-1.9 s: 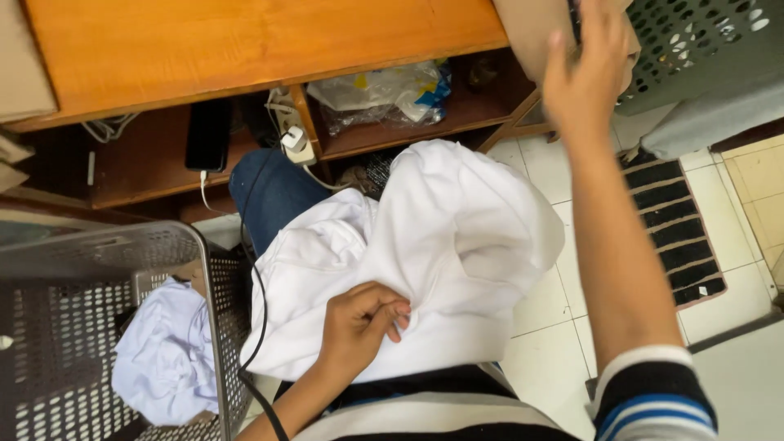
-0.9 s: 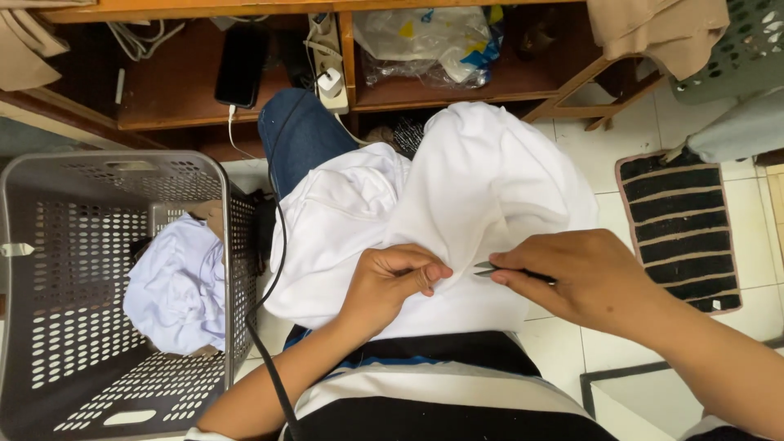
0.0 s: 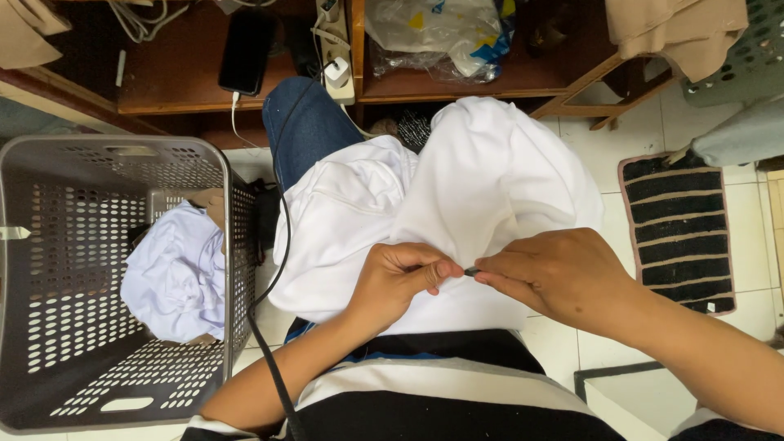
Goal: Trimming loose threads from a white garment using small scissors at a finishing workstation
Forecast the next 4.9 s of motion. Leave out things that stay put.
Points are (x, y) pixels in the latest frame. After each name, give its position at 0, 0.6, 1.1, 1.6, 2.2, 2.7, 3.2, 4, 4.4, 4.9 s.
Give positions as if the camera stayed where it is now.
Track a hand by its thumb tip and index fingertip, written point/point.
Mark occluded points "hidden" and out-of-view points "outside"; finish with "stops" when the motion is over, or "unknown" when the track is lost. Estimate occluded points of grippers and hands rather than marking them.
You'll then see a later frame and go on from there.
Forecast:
white garment: (435, 220) (439, 224) (439, 224) (443, 223) (441, 220) (442, 205) (456, 205) (435, 197) (435, 199) (438, 187)
small black thread scissors: (480, 272) (651, 229) (572, 290) (580, 255) (565, 273) (589, 283) (607, 290) (557, 279) (551, 273) (551, 268)
left hand: (455, 264)/(456, 269) (243, 408)/(259, 388) (324, 343)/(290, 355) (382, 338)/(337, 356) outside (451, 269)/(455, 260) (287, 118)/(304, 124) (364, 231)/(347, 208) (351, 242)/(338, 243) (257, 270)/(264, 282)
right hand: (487, 274)/(483, 277) (622, 222)/(613, 216) (523, 289)/(574, 289) (529, 236)/(575, 260) (521, 245)/(561, 276) (535, 295)/(576, 289) (550, 285)/(592, 292) (528, 267)/(552, 281) (525, 264)/(548, 275) (523, 261)/(547, 273)

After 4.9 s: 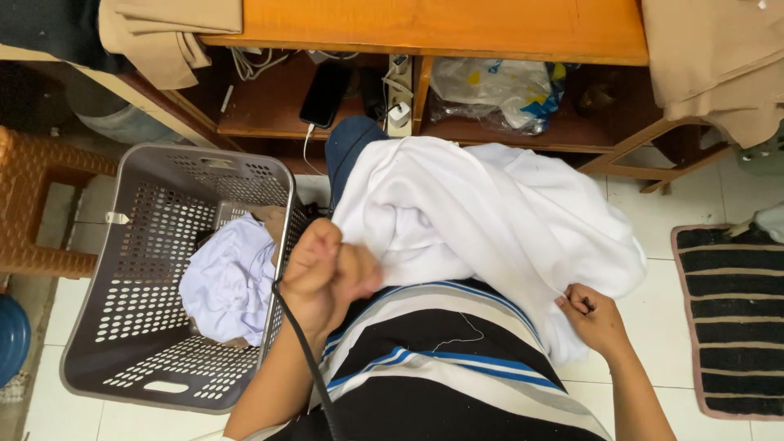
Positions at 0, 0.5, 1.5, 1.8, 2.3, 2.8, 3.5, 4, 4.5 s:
white garment: (480, 220) (477, 223) (493, 220) (494, 222) (494, 220) (489, 219) (497, 218) (500, 218) (493, 225)
small black thread scissors: (587, 305) (584, 306) (568, 284) (590, 273) (596, 271) (603, 266) (554, 269) (550, 267) (608, 300)
left hand: (329, 243)/(331, 256) (452, 263)/(442, 241) (357, 365)/(334, 342) (387, 330)/(386, 328) (543, 259)/(546, 235) (525, 259)/(525, 256) (528, 245)/(532, 244) (530, 247)/(535, 245) (505, 212)/(511, 220)
right hand: (559, 301)/(583, 315) (560, 301)/(582, 315) (535, 260)/(565, 283) (555, 254)/(589, 284) (553, 255)/(583, 283) (582, 245)/(591, 272) (543, 262)/(538, 259) (539, 261)/(532, 256) (576, 293)/(590, 299)

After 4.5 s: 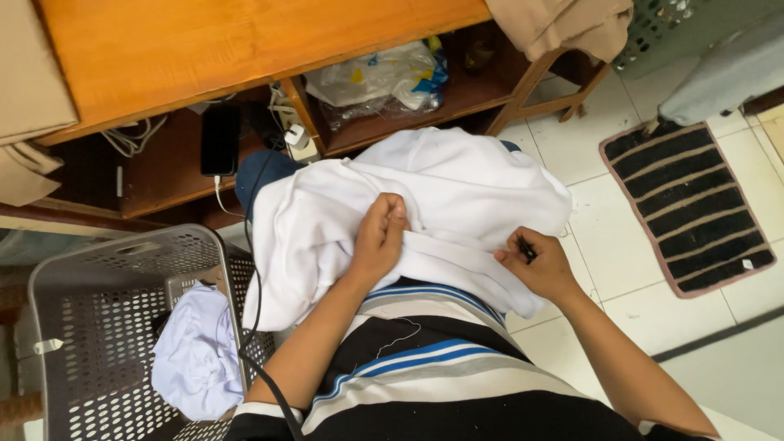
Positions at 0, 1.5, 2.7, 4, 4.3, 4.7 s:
white garment: (404, 218) (410, 203) (407, 208) (402, 210) stops
small black thread scissors: (527, 250) (444, 243) (464, 254) (455, 255) stops
left hand: (396, 208)/(406, 212) (435, 244)/(439, 239) (435, 256)/(435, 246) (434, 260)/(430, 253) stops
right hand: (497, 254)/(512, 255) (444, 247)/(440, 237) (445, 255)/(444, 252) (436, 261)/(436, 261) stops

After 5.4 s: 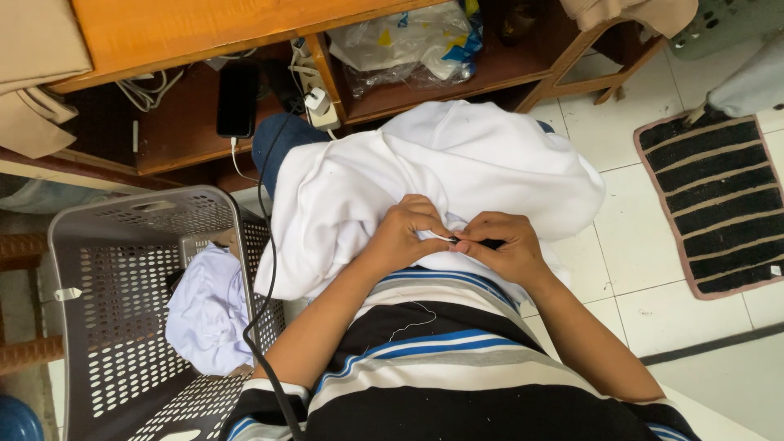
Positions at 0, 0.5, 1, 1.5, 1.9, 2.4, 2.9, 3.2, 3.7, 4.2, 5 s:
white garment: (428, 189) (427, 188) (428, 189) (427, 189) (427, 188) (427, 188) (427, 188) (427, 188) (429, 195) (437, 196) (431, 209)
small black thread scissors: (478, 243) (479, 243) (479, 245) (479, 244) (479, 245) (479, 246) (478, 245) (478, 244) (527, 228) (521, 250) (517, 333)
left hand: (458, 244)/(451, 239) (455, 247)/(452, 239) (454, 248)/(451, 240) (454, 246)/(450, 240) (456, 247)/(450, 241) (456, 246)/(451, 240) (455, 243)/(449, 239) (454, 243)/(450, 240) (445, 226)/(439, 219) (294, 176)/(290, 181) (450, 271)/(457, 284)
right hand: (456, 246)/(458, 246) (456, 245)/(461, 250) (454, 246)/(459, 250) (455, 245)/(460, 252) (456, 246)/(459, 251) (457, 247)/(460, 248) (454, 244)/(456, 244) (456, 245)/(457, 243) (508, 238)/(500, 216) (497, 253)/(487, 245) (461, 304)/(484, 305)

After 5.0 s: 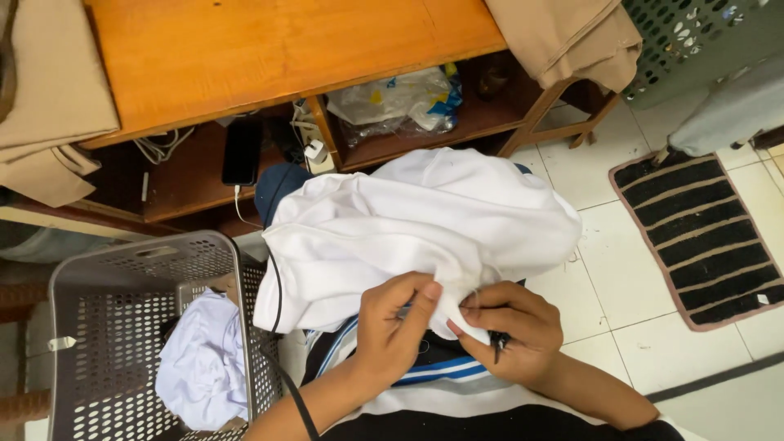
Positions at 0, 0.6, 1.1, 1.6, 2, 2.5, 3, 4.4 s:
small black thread scissors: (497, 342) (501, 308) (497, 295) (469, 300) (461, 301) (458, 304) stops
left hand: (434, 286)/(442, 300) (425, 287)/(424, 312) (457, 316)/(458, 315) (445, 307)/(453, 304) (451, 312)/(449, 301) (452, 314)/(452, 306) (456, 318)/(448, 312) (453, 318)/(445, 312)
right hand: (447, 320)/(467, 318) (451, 308)/(459, 281) (454, 300)/(451, 294) (480, 303)/(472, 321) (466, 299)/(483, 327) (466, 302)/(479, 327) (465, 301)/(474, 322) (463, 302)/(482, 328)

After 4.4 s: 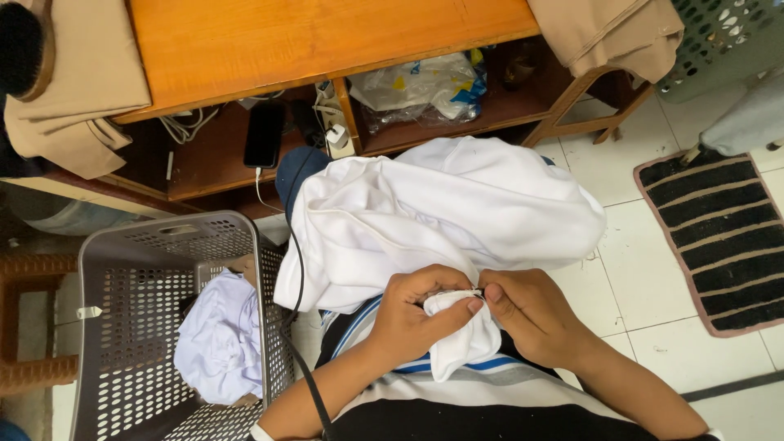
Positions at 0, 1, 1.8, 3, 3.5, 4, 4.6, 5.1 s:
small black thread scissors: (479, 293) (482, 292) (566, 253) (488, 295) (482, 299) (484, 301) (482, 299) (480, 295)
left hand: (477, 302)/(469, 296) (481, 304)/(472, 293) (479, 301)/(481, 291) (480, 306)/(480, 292) (486, 313)/(471, 301) (486, 315)/(474, 300) (484, 312)/(476, 296) (477, 308)/(473, 294)
right hand: (488, 288)/(504, 315) (490, 285)/(507, 313) (546, 243)/(521, 262) (499, 289)/(509, 315) (490, 291)/(506, 315) (490, 294)/(508, 318) (502, 285)/(473, 308) (499, 284)/(482, 307)

